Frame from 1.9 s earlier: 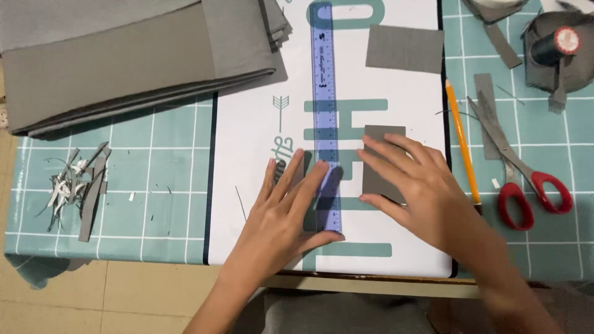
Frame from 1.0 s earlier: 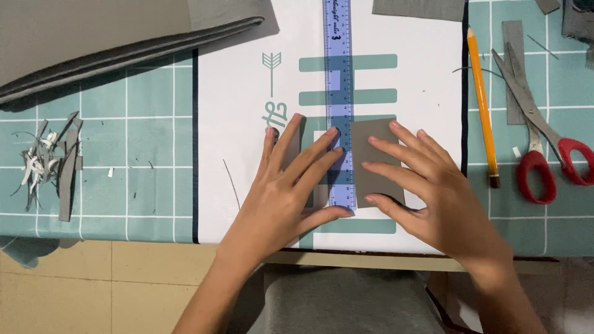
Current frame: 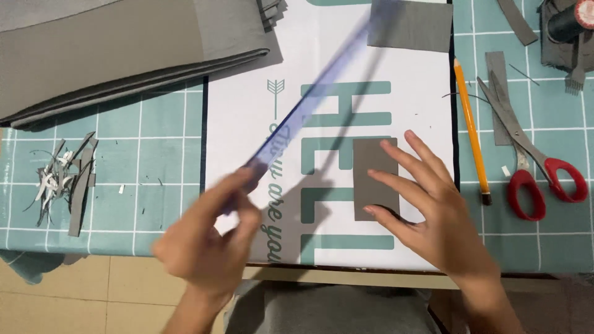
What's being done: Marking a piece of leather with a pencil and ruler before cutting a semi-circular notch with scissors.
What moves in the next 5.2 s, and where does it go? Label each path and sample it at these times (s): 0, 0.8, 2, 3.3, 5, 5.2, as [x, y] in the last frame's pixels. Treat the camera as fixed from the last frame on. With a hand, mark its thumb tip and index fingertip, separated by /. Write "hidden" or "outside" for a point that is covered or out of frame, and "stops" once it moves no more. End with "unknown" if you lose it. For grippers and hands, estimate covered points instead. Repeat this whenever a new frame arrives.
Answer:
translucent blue ruler: [311, 100] [361, 123] [352, 109] [334, 122] hidden [338, 129]
left hand: [235, 183]/[241, 175] [353, 256]/[330, 211] [317, 229]/[346, 177] [348, 204]/[339, 150] unknown
right hand: [368, 211]/[367, 175] [361, 206]/[353, 174] [368, 215]/[370, 174] [361, 218]/[361, 174] [363, 221]/[365, 180] [368, 220]/[368, 174]

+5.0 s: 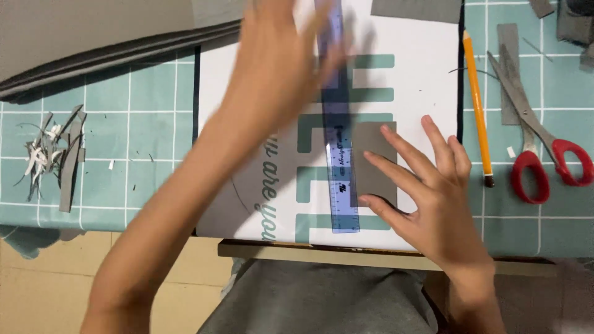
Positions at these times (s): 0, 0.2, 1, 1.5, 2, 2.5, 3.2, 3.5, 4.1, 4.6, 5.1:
translucent blue ruler: hidden [339, 102] [332, 101] [331, 93] [332, 92] [332, 92] [332, 93] [333, 95] [333, 95] [334, 96] [332, 91]
right hand: [362, 200]/[365, 157] [367, 199]/[369, 151] [364, 194]/[367, 156] [361, 195]/[360, 146] [358, 194]/[358, 140] [389, 185]/[431, 110] [356, 193]/[364, 137] [355, 195]/[358, 142] stops

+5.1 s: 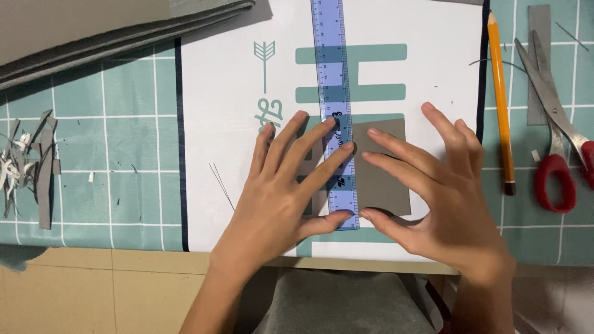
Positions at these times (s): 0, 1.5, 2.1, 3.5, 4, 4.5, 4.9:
small grey leather rectangle: [381, 168] [382, 170] [384, 156] [379, 172] stops
left hand: [357, 213]/[351, 144] [356, 216]/[359, 149] [354, 214]/[328, 123] [354, 211]/[338, 133] stops
right hand: [359, 214]/[363, 155] [389, 183]/[422, 114] [421, 205]/[417, 209] [366, 204]/[366, 142] [368, 201]/[367, 140] [369, 201]/[368, 141] [371, 197]/[369, 135]

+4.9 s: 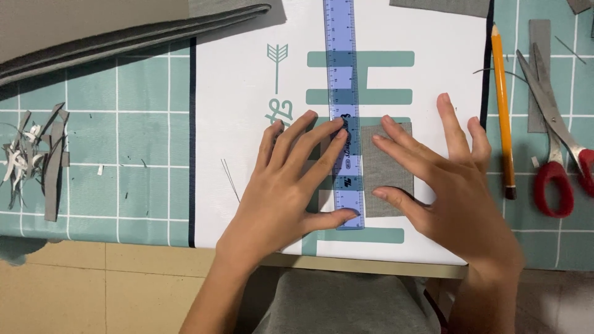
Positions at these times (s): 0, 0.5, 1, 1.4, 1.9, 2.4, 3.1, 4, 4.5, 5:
orange pencil: [503, 111] [503, 111] [503, 111] [503, 111] [503, 111] [505, 106] [543, 137] [463, 199] [474, 184] [472, 187]
left hand: [359, 211]/[346, 134] [359, 212]/[347, 133] [360, 212]/[347, 133] [360, 210]/[348, 132] [360, 212]/[346, 132] [360, 211]/[347, 134] [360, 211]/[347, 132] [360, 210]/[347, 131] [364, 220]/[348, 131] [368, 234]/[349, 131]
right hand: [377, 197]/[377, 136] [376, 199]/[375, 136] [375, 200]/[375, 136] [370, 203]/[370, 137] [437, 179]/[460, 139] [509, 122]/[518, 125] [580, 184]/[556, 166] [413, 162]/[434, 161] [412, 152]/[432, 151] [405, 155]/[419, 159]

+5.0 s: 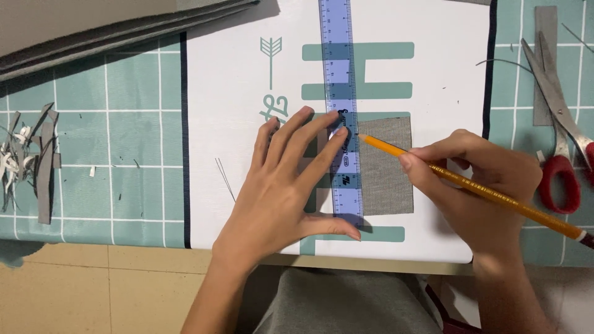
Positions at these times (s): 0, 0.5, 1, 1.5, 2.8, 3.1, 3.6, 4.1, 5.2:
orange pencil: [473, 186] [475, 186] [484, 230] [485, 242] [481, 251] [480, 247] [480, 245] [483, 252] [486, 251]
left hand: [366, 236]/[345, 130] [368, 241]/[349, 127] [376, 250]/[358, 132] [377, 249]/[363, 134] [369, 254]/[358, 132] stops
right hand: [404, 154]/[418, 158] [409, 153]/[424, 156] [440, 187]/[458, 203] [447, 196]/[460, 232] [429, 206]/[457, 244] [432, 202]/[457, 240] [436, 198]/[455, 238] [432, 205]/[456, 243] [432, 203]/[459, 243]

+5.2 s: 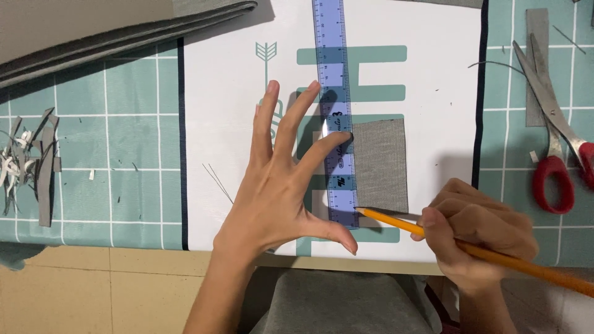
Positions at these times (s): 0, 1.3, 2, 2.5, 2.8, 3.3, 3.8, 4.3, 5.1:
orange pencil: [475, 250] [472, 244] [472, 243] [470, 240] stops
left hand: [363, 251]/[351, 135] [363, 250]/[350, 135] [363, 250]/[351, 152] [363, 251]/[351, 151] [362, 251]/[350, 151] [362, 251]/[352, 162] [362, 250]/[352, 163] [360, 198]/[347, 163] [356, 180]/[346, 162]
right hand: [425, 204]/[452, 243] [417, 196]/[447, 239] [420, 197]/[447, 238] [417, 194]/[438, 232] [416, 193]/[438, 231] [418, 190]/[432, 223] [416, 191]/[433, 223] [416, 191]/[435, 225] [419, 190]/[438, 227]

